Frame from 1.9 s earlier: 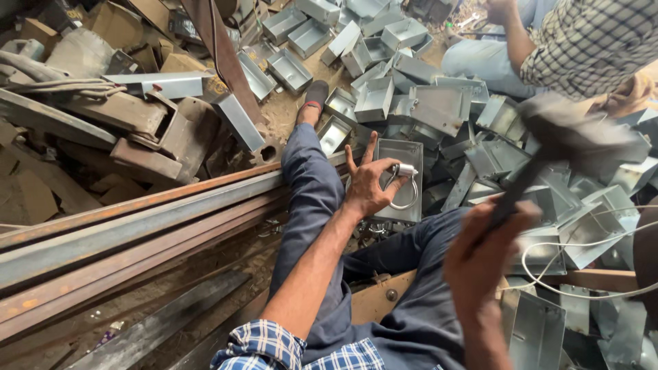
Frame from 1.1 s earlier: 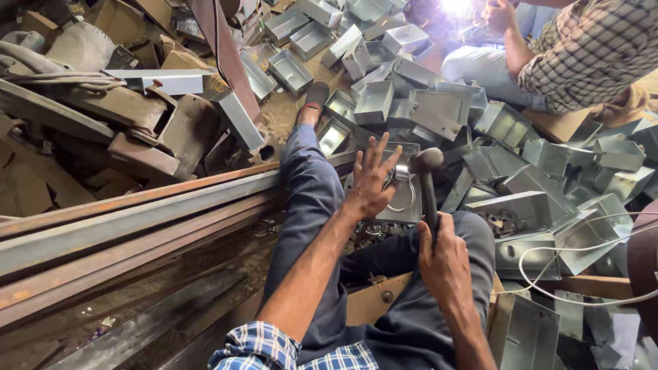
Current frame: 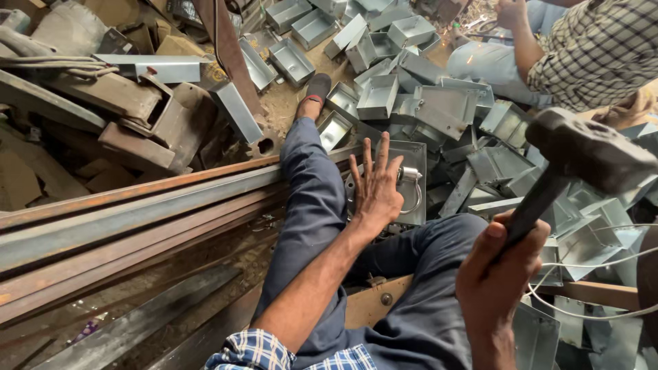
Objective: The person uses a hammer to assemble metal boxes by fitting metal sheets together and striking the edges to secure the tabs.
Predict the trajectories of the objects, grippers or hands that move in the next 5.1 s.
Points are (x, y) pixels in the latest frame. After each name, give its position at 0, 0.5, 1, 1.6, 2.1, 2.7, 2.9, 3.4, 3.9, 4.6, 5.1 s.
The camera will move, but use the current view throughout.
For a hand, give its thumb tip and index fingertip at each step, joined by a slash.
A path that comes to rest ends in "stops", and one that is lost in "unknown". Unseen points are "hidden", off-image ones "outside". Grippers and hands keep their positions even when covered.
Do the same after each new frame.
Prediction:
hammer with dark handle: (550, 185) (532, 185) (488, 191) (459, 232) (463, 238) (461, 214) (457, 195) (446, 186) (440, 189) (428, 184) (437, 187)
left hand: (385, 192)/(399, 159) (386, 193)/(397, 164) (384, 196)/(393, 164) (420, 190)/(382, 131) (418, 183)/(373, 131) (421, 192)/(376, 131) (421, 189)/(376, 130) (418, 194)/(376, 133) (397, 185)/(374, 141) (393, 183)/(374, 142) (389, 186)/(375, 142)
right hand: (483, 223)/(488, 227) (482, 229)/(480, 233) (459, 231)/(461, 236) (447, 259)/(440, 263) (453, 255)/(437, 258) (447, 245)/(442, 250) (437, 232)/(441, 237) (431, 225)/(432, 228) (426, 223)/(430, 227) (422, 218)/(426, 225) (427, 224)/(430, 232)

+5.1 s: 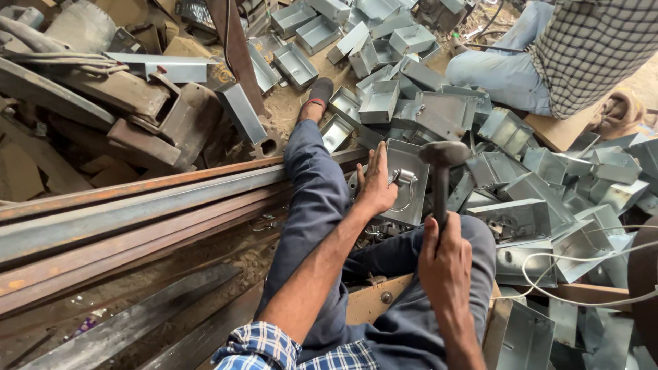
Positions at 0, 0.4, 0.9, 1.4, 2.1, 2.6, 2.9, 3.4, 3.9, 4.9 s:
hammer with dark handle: (441, 185) (448, 179) (457, 181) (463, 180) (410, 185) (427, 185) (442, 182) (458, 227) (467, 253) (462, 252)
open metal box with ring fitting: (404, 182) (407, 181) (408, 179) (408, 179) (409, 178) (407, 182) (411, 178) (411, 179) (400, 169) (377, 149)
left hand: (392, 186)/(380, 142) (395, 184)/(381, 142) (391, 185)/(382, 142) (391, 184)/(382, 141) (393, 184)/(383, 141) (393, 184)/(384, 142) (391, 184)/(384, 141) (410, 186)/(390, 136) (406, 192)/(390, 144) (366, 140)/(383, 140)
right hand: (430, 220)/(433, 228) (436, 216)/(439, 224) (444, 219)/(444, 227) (445, 217)/(446, 224) (408, 209)/(413, 218) (423, 207)/(415, 221) (429, 212)/(430, 219) (451, 259)/(449, 272) (456, 278)/(446, 291) (454, 275)/(439, 283)

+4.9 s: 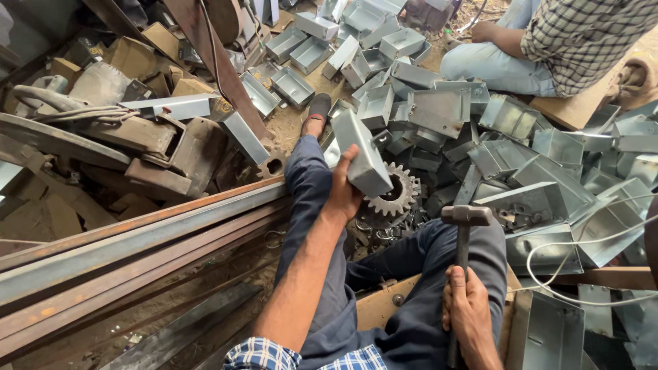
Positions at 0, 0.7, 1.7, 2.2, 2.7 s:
hammer with dark handle: (463, 245) (467, 247) (405, 203) (426, 191) (472, 247)
open metal box with ring fitting: (362, 154) (395, 165) (397, 184) stops
left hand: (348, 147)/(368, 144) (394, 196)/(383, 138) (384, 216)/(373, 166) (385, 217)/(374, 167) (392, 212)/(380, 157)
right hand: (456, 268)/(444, 278) (460, 268)/(447, 276) (402, 229)/(411, 235) (413, 227)/(421, 231) (466, 280)/(456, 287)

